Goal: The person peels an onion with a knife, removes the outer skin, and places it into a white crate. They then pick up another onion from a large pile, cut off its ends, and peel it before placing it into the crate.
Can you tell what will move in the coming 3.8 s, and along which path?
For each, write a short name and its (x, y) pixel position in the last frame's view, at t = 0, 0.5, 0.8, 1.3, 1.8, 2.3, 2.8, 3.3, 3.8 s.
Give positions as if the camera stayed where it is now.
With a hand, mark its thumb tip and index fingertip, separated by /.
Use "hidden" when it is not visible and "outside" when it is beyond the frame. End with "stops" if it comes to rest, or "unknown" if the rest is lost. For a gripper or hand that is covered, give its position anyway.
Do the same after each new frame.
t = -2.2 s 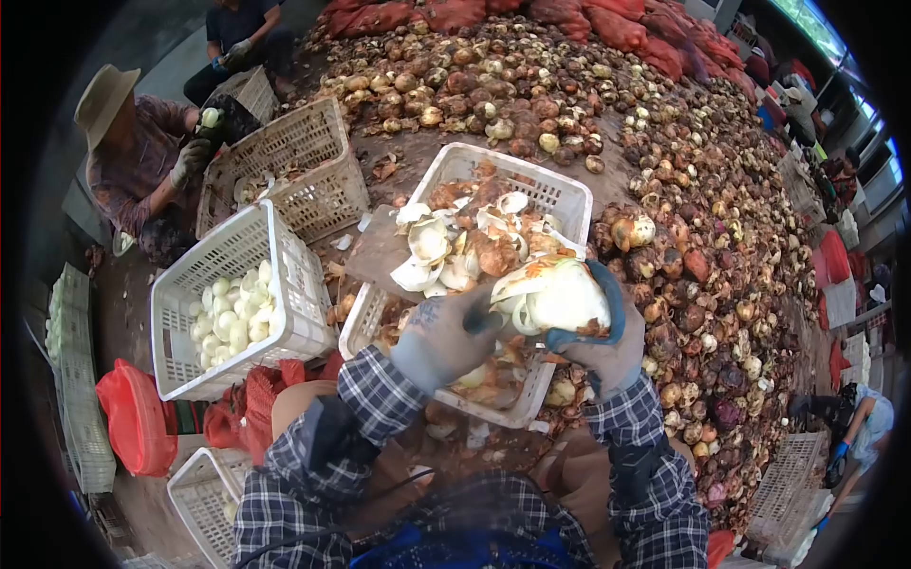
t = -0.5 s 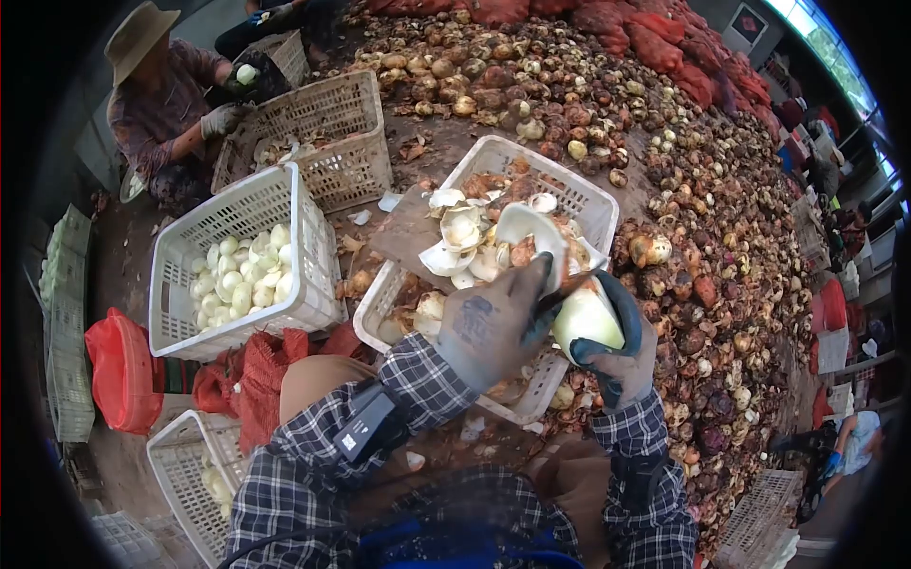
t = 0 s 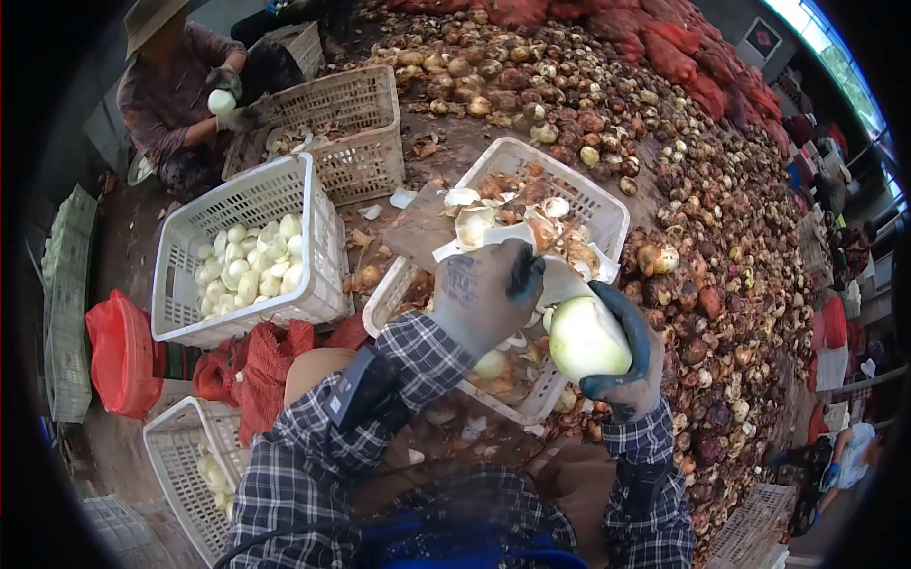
white-green onion: (589, 339) (615, 332) (590, 299) (606, 314) (608, 310) (590, 313) (621, 318) (608, 318) (620, 313)
wooden-handled knife: (547, 328) (533, 348) (528, 326) (569, 319) (548, 322) (547, 325) (553, 321) (560, 316) (568, 310)
left hand: (533, 266)/(523, 261) (559, 315)/(561, 315) (557, 289)/(559, 275) (553, 331)/(570, 279) (541, 337)/(537, 290) (542, 342)/(548, 290) (554, 340)/(562, 305) (541, 323)/(536, 287) (549, 340)/(557, 298)
right hand: (574, 382)/(604, 287) (656, 374)/(616, 284) (599, 354)/(633, 271) (604, 344)/(622, 286) (579, 337)/(633, 283) (563, 343)/(626, 286) (640, 334)/(628, 297) (628, 331)/(616, 298) (636, 340)/(638, 282)

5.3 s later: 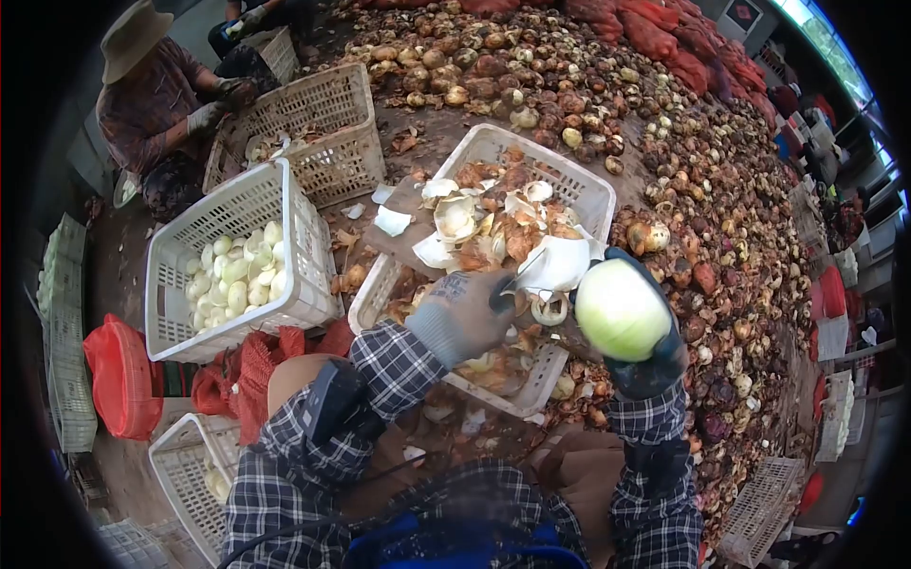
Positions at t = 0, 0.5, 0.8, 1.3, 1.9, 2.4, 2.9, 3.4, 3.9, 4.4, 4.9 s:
white-green onion: (621, 309) (612, 284) (220, 428) hidden hidden hidden hidden hidden hidden hidden hidden
wooden-handled knife: (510, 284) hidden hidden hidden (448, 277) (479, 268) (507, 260) (520, 250) (519, 245) (514, 249) (546, 289)
large brown-skinned onion: (648, 238) (648, 238) (648, 238) (648, 238) (648, 238) (648, 238) (648, 238) (648, 238) (645, 231) (665, 228) (584, 298)
heap of onion peels: (498, 230) (498, 230) (498, 230) (498, 230) (498, 230) (523, 216) (526, 199) stops
left hand: (520, 301)/(510, 276) (528, 286)/(519, 284) (509, 367)/(509, 369) (524, 448)/(524, 432) (492, 301)/(473, 245) (519, 238)/(493, 193) (528, 247)/(530, 251) (533, 245)/(530, 245) (532, 248)/(525, 245) (525, 250)/(528, 245) (572, 309)/(560, 294)
right hand: (686, 336)/(622, 259) (675, 288)/(602, 244) (205, 414)/(209, 391) (678, 405)/(558, 245) (670, 401)/(675, 381) (545, 248)/(560, 235) (668, 284)/(669, 289) (709, 261)/(734, 265) (640, 238)/(657, 225) (694, 223)/(668, 213) (619, 283)/(581, 289)

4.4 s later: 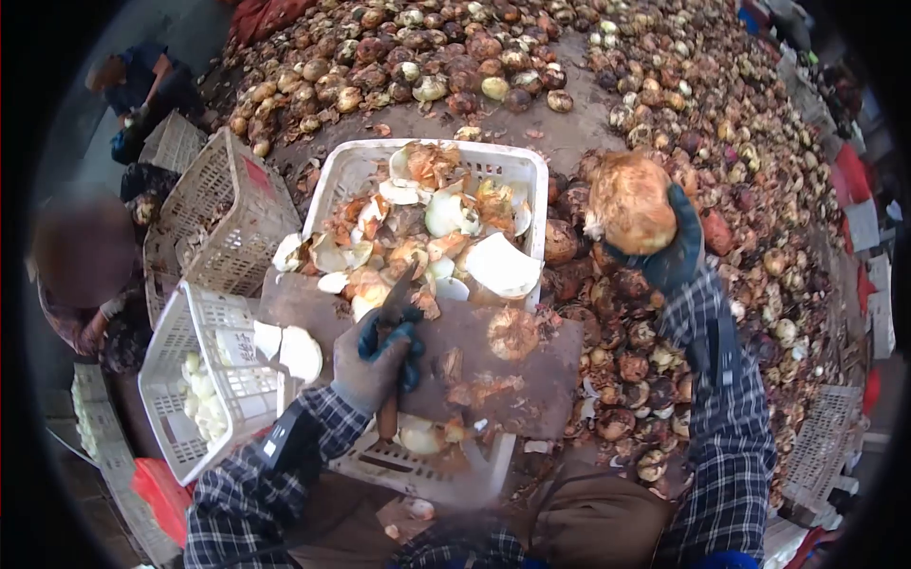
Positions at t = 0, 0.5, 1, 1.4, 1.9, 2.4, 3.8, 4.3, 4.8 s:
wooden-handled knife: (390, 339) (429, 405) (417, 354) (417, 428) (419, 500) (422, 551) hidden hidden hidden
large brown-skinned onion: (632, 203) (487, 408) (482, 403) (479, 410) (491, 404) (493, 387) (458, 433) (485, 405) (443, 419)
left hand: (404, 336)/(413, 319) (463, 437)/(459, 397) (447, 403)/(456, 358) (467, 331)/(448, 299) (430, 373)/(410, 350) (430, 546)/(441, 528) (451, 494)/(428, 468) (445, 483)/(433, 457) (463, 464)/(440, 440)
right hand: (680, 185)/(633, 172) (529, 391)/(492, 377) (458, 440)/(503, 344) (464, 430)/(489, 358) (505, 411)/(517, 344) (500, 374)/(516, 324) (461, 430)/(478, 388) (497, 382)/(499, 353) (425, 416)/(458, 363)

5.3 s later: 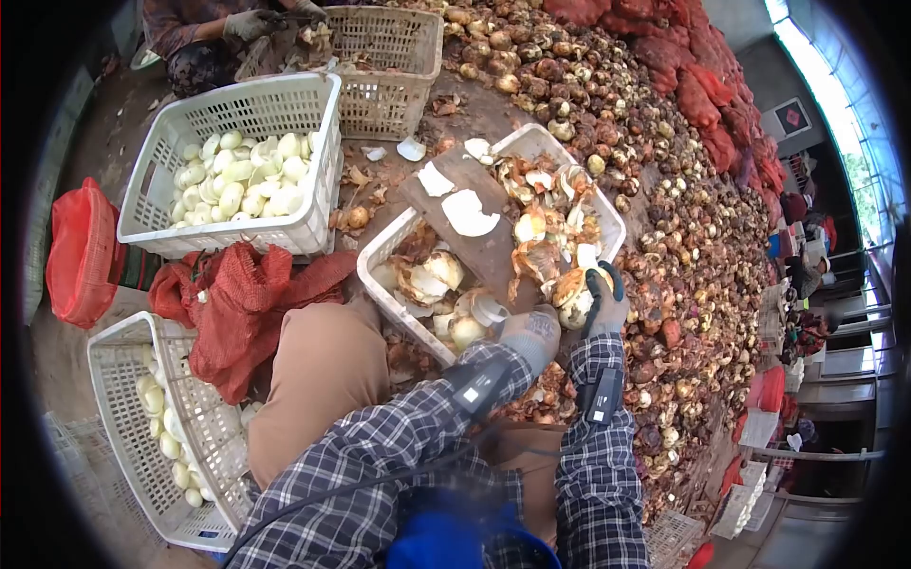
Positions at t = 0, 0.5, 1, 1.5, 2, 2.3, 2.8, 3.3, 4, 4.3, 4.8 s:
wooden-handled knife: hidden hidden hidden (529, 295) (533, 325) (535, 345) (531, 338) stops
large brown-skinned onion: (579, 296) (584, 300) (585, 307) (567, 313) (568, 316) (565, 314) (560, 316) stops
left hand: (543, 342)/(535, 319) (528, 275)/(519, 276) (539, 306)/(524, 297) (544, 308)/(533, 292) (536, 359)/(529, 336) (534, 358)/(523, 338) (526, 361)/(517, 342) (523, 362)/(513, 347) (520, 356)/(513, 334) (521, 358)/(514, 339) (524, 363)/(509, 350)
right hand: (592, 275)/(604, 263) (596, 283)/(600, 263) (594, 307)/(602, 269) (606, 289)/(605, 287) (599, 299)/(593, 286) (598, 298)/(593, 284) (595, 298)/(594, 284) (586, 299)/(590, 282) stops

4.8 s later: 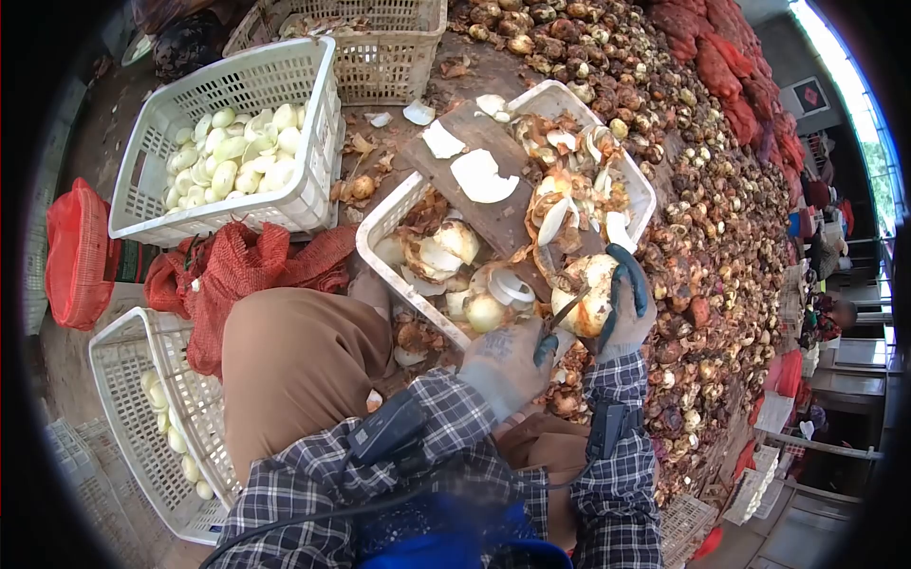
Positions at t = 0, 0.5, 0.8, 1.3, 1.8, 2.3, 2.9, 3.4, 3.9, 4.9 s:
wooden-handled knife: (554, 321) (549, 319) (549, 321) (540, 290) hidden hidden hidden hidden hidden (558, 246)
large brown-skinned onion: (587, 294) (585, 294) (585, 290) (576, 271) (576, 264) (575, 253) (590, 250) (592, 271) (599, 246) (601, 241)
left hand: (550, 352)/(533, 336) (543, 345)/(531, 330) (546, 348)/(532, 324) (529, 324)/(514, 302) (534, 332)/(516, 309) (528, 313)/(515, 295) (555, 297)/(535, 280) (559, 329)/(544, 318) (561, 305)/(543, 293) (554, 271)/(542, 249)
right hand: (619, 277)/(623, 258) (590, 286)/(605, 254) (591, 274)/(603, 245) (597, 229)/(597, 215) (565, 263)/(600, 231) (576, 232)/(589, 217) (589, 255)/(614, 220) (597, 237)/(607, 238) (584, 244)/(618, 210) (614, 202)/(611, 196)

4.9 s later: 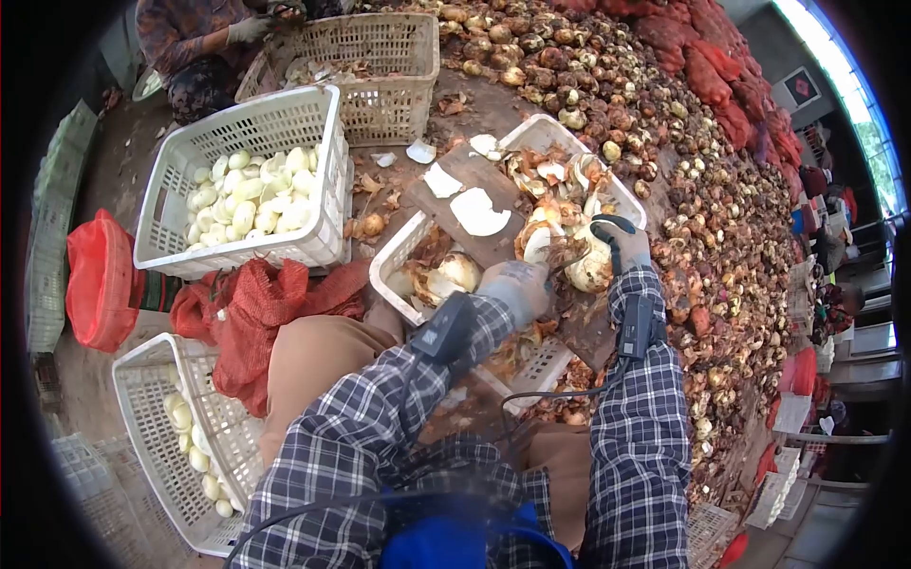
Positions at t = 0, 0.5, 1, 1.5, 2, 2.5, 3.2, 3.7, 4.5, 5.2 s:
wooden-handled knife: (548, 270) (542, 266) (543, 247) (543, 229) (561, 255) (540, 286) (538, 347) (534, 343) (528, 343) (512, 378)
large brown-skinned onion: (591, 262) (592, 257) (598, 261) (594, 278) (596, 298) (583, 317) (570, 331) (569, 333) (565, 334) (584, 323)
left hand: (545, 293)/(535, 273) (530, 290)/(522, 277) (579, 271)/(553, 231) (547, 252)/(536, 245) (560, 280)/(553, 255) (547, 311)/(534, 282) (524, 373)/(520, 354) (531, 364)/(519, 353) (524, 364)/(510, 354) (513, 400)/(502, 381)
right hand: (600, 225)/(598, 219) (604, 222)/(599, 218) (601, 246)/(611, 230) (612, 267)/(621, 244) (621, 310)/(629, 278) (599, 318)/(609, 297) (563, 352)/(598, 314) (556, 354)/(596, 312) (555, 353)/(589, 311) (596, 337)/(612, 311)

